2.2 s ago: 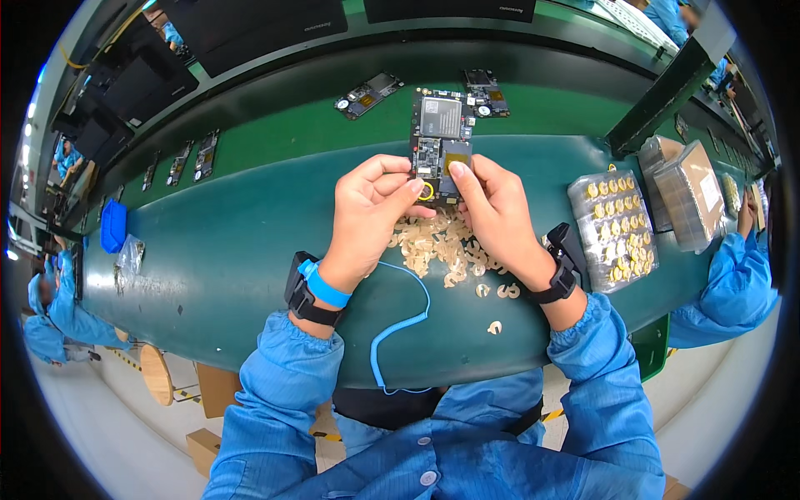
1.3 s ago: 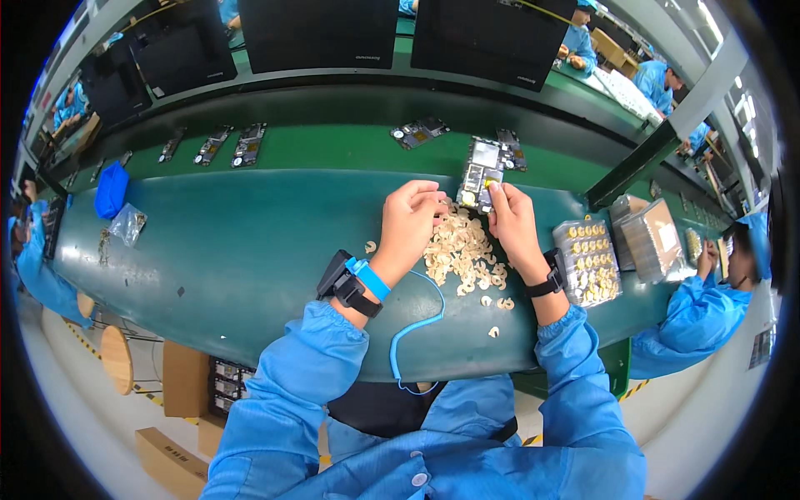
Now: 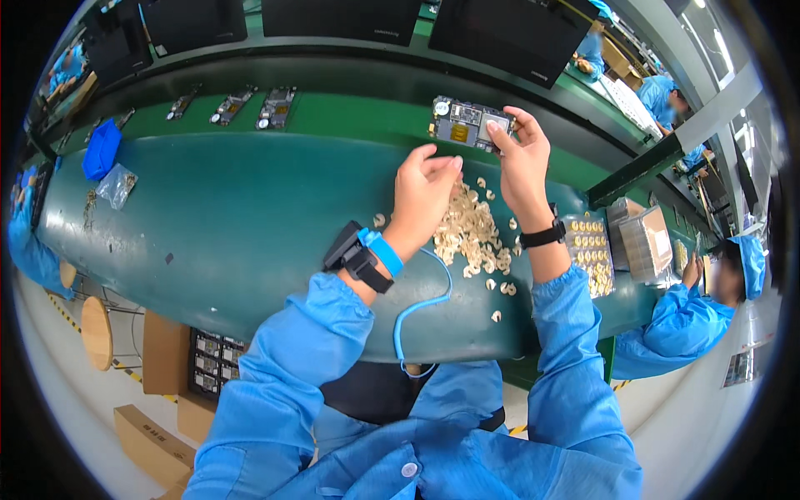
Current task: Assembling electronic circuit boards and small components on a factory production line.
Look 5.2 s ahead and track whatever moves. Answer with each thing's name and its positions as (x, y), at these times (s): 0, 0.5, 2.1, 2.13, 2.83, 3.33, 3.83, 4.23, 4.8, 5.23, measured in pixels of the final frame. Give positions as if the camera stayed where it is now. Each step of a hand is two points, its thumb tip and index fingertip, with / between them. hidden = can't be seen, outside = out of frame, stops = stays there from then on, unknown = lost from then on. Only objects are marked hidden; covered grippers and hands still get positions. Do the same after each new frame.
black circuit board: (472, 125) (464, 178) (495, 169) (496, 168) (472, 155) (490, 172) (475, 150) (478, 157) (476, 157) (469, 165)
yellow-rimmed round component: hidden hidden hidden hidden hidden (590, 230) (473, 170) (470, 182) stops
left hand: (452, 160)/(446, 150) (453, 165)/(453, 158) (464, 179)/(468, 162) (466, 179)/(471, 167) (450, 174)/(452, 152) (464, 183)/(476, 181) (468, 174)/(468, 176) (466, 181)/(467, 180) (465, 181)/(465, 176) (460, 184)/(461, 180)
right hand: (489, 124)/(499, 108) (468, 192)/(466, 182) (502, 163)/(507, 139) (505, 162)/(511, 138) (593, 281)/(596, 275) (593, 235)/(594, 230) (482, 176)/(479, 166) (481, 188)/(484, 181) (484, 196)/(484, 190) (477, 196)/(479, 193)

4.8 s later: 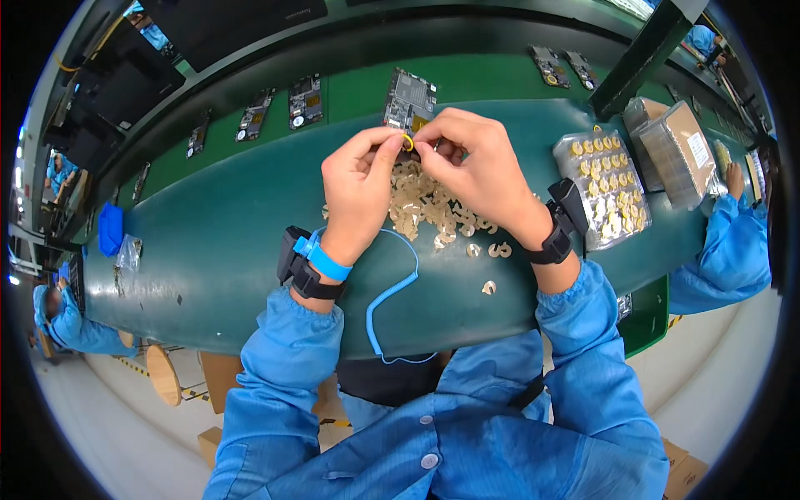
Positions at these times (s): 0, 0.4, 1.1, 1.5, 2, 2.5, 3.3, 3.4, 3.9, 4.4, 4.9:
black circuit board: (410, 106) (408, 117) (396, 117) (415, 130) (416, 119) (426, 121) (439, 121) stops
yellow-rimmed round component: (408, 141) (406, 143) (385, 127) (421, 123) (408, 139) (418, 135) (411, 150) stops
left hand: (399, 139)/(402, 133) (400, 144)/(404, 137) (378, 129)/(390, 126) (397, 135)/(412, 137) (400, 138)/(415, 139) (395, 137)/(400, 114) (400, 141)/(414, 121) (400, 140)/(414, 120) (400, 140)/(412, 119) (404, 141)/(412, 120) (409, 145)/(411, 116)
right hand: (424, 149)/(424, 141) (418, 151)/(421, 146) (434, 152)/(455, 160) (434, 130)/(436, 118) (425, 143)/(423, 132) (431, 136)/(429, 140) (421, 147)/(426, 150) stops

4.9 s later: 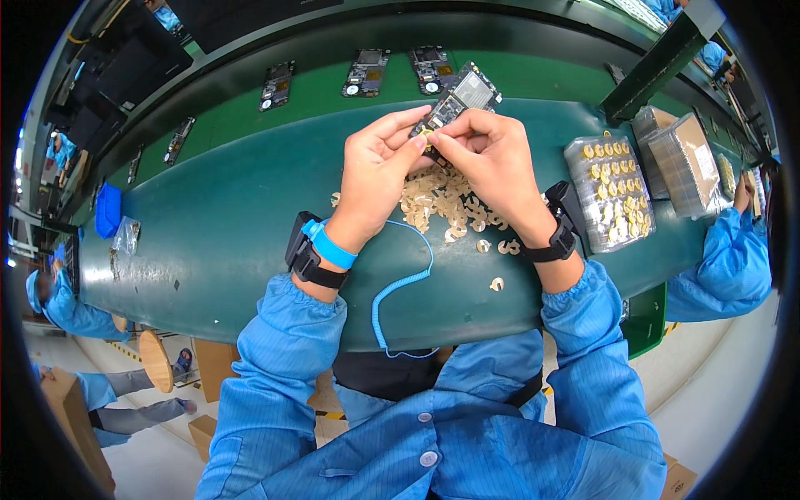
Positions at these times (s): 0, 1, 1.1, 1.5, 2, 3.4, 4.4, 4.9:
black circuit board: (458, 109) (456, 108) (457, 109) (455, 109) (438, 103) (438, 89) stops
yellow-rimmed round component: (426, 136) (426, 139) (427, 140) (425, 139) (408, 132) (406, 123) stops
left hand: (425, 137)/(429, 107) (423, 136)/(429, 109) (424, 137)/(429, 108) (426, 136)/(431, 108) (408, 126)/(408, 104) (392, 118)/(403, 92) (396, 124)/(403, 90) (400, 120)/(408, 91)
right hand: (437, 137)/(442, 140) (438, 139)/(442, 142) (439, 138)/(444, 142) (437, 139)/(441, 140) (445, 123)/(463, 142) stops

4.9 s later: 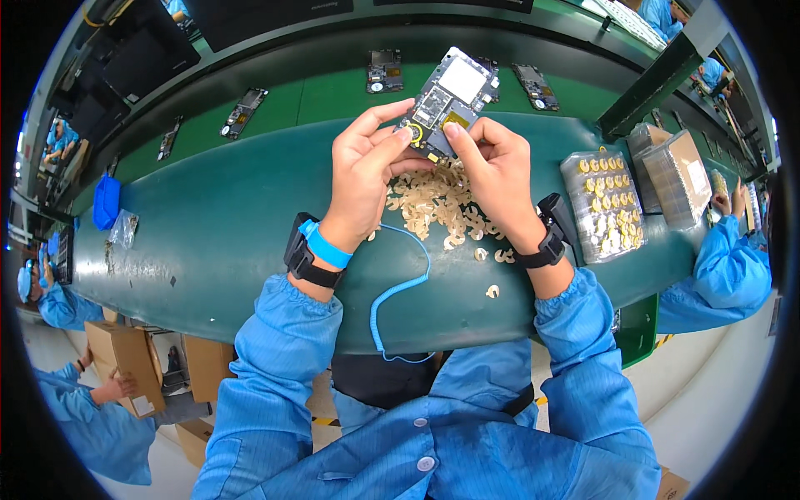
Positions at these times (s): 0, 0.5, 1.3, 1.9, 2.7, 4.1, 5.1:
left hand: (406, 131)/(416, 103) (420, 130)/(423, 102) (401, 127)/(408, 103) (411, 131)/(423, 103) (424, 132)/(428, 103) stops
right hand: (450, 131)/(463, 156) (452, 129)/(465, 151) (631, 213)/(633, 203) (627, 212)/(629, 203) (469, 128)/(486, 101) (471, 128)/(484, 103) (469, 125)/(479, 103)

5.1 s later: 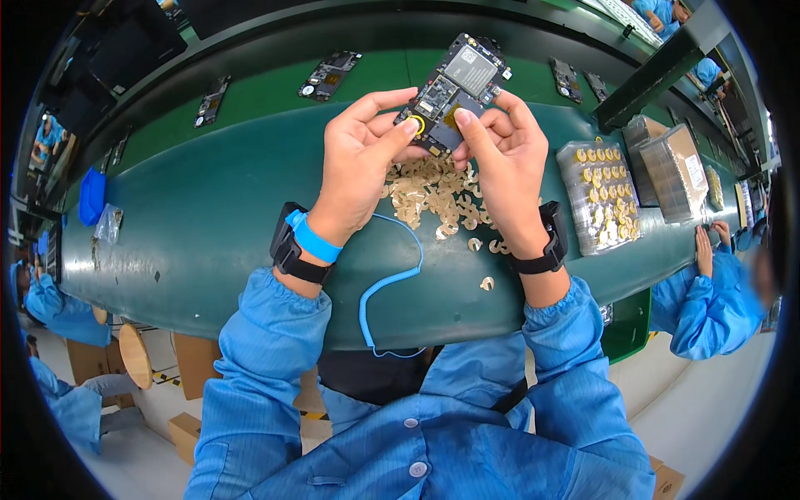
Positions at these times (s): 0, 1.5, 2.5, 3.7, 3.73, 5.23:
black circuit board: (454, 95) (452, 93) (459, 49) (492, 53) stops
black circuit board: (330, 75) (330, 75) (330, 75) (429, 72) (429, 71) (383, 63)
yellow-rimmed round component: (415, 124) (415, 123) (450, 62) (483, 65) stops
left hand: (414, 122)/(415, 93) (415, 122)/(418, 90) (392, 123)/(397, 105) (402, 112)/(411, 102) (404, 111)/(412, 100) (398, 108)/(402, 102)
right hand: (464, 115)/(473, 93) (467, 115)/(478, 93) (466, 46)/(477, 34) (610, 137)/(610, 123) (622, 153)/(622, 141) (413, 102)/(413, 101)

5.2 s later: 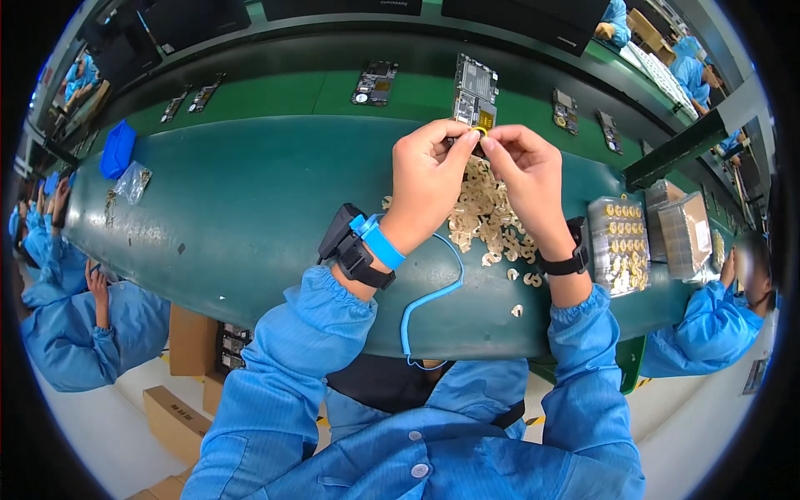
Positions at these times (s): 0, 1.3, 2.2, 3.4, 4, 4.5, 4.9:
black circuit board: (475, 96) (490, 116) (497, 130) (513, 132) stops
yellow-rimmed round component: (479, 131) (473, 143) (479, 146) (478, 156) stops
left hand: (475, 138)/(477, 134) (468, 141)/(470, 142) (472, 140)/(480, 144) (472, 146)/(484, 133) (482, 154)/(488, 130) unknown
right hand: (488, 137)/(485, 135) (493, 156)/(491, 155) (496, 157)/(499, 147) (492, 157)/(494, 158) stops

